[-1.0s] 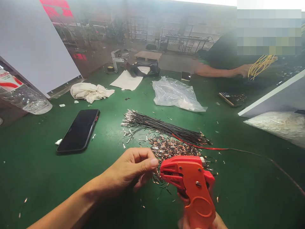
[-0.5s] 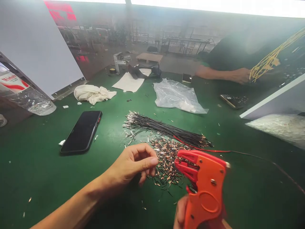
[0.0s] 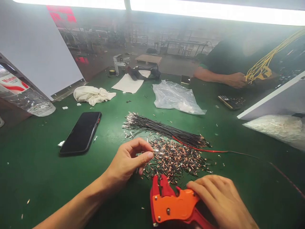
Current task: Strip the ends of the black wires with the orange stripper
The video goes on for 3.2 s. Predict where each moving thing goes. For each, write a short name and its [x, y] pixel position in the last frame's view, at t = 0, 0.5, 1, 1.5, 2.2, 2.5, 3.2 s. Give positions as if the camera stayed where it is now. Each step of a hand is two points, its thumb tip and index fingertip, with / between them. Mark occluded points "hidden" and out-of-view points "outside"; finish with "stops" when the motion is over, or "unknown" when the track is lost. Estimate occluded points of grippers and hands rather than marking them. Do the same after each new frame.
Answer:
orange wire stripper: [177, 207] [170, 215] [170, 215] [170, 215] [162, 218] [165, 220] [186, 177]
thin black wire: [152, 153] [159, 173] [175, 182] [177, 185] [151, 151] [148, 149] [156, 158]
left hand: [155, 154]/[150, 154] [157, 170]/[164, 175] [168, 186]/[174, 193] [170, 195]/[179, 201] [149, 152]/[151, 159] [146, 149]/[147, 155] [151, 160]/[153, 167]
right hand: [187, 209]/[186, 190] [180, 203]/[181, 176] [186, 186]/[179, 188] [187, 184]/[183, 189] outside/[172, 196] outside/[174, 197] outside/[176, 184]

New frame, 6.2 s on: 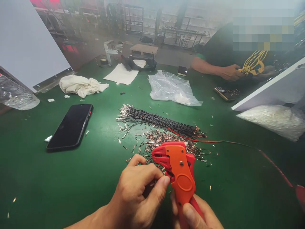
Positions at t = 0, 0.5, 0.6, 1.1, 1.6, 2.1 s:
orange wire stripper: hidden [208, 176] [210, 178] [203, 177] [204, 176] [197, 172]
thin black wire: [166, 174] [172, 179] [170, 177] [170, 179] [170, 183] [170, 182]
left hand: [159, 177]/[162, 193] [160, 176]/[167, 187] [161, 174]/[166, 187] [161, 173]/[164, 185] [161, 175]/[165, 189] [158, 176]/[160, 190]

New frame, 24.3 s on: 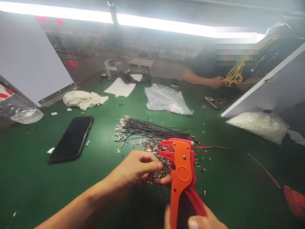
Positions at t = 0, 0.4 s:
left hand: [165, 163]/[156, 171] [156, 154]/[151, 155]
right hand: [190, 223]/[163, 186] outside/[166, 183]

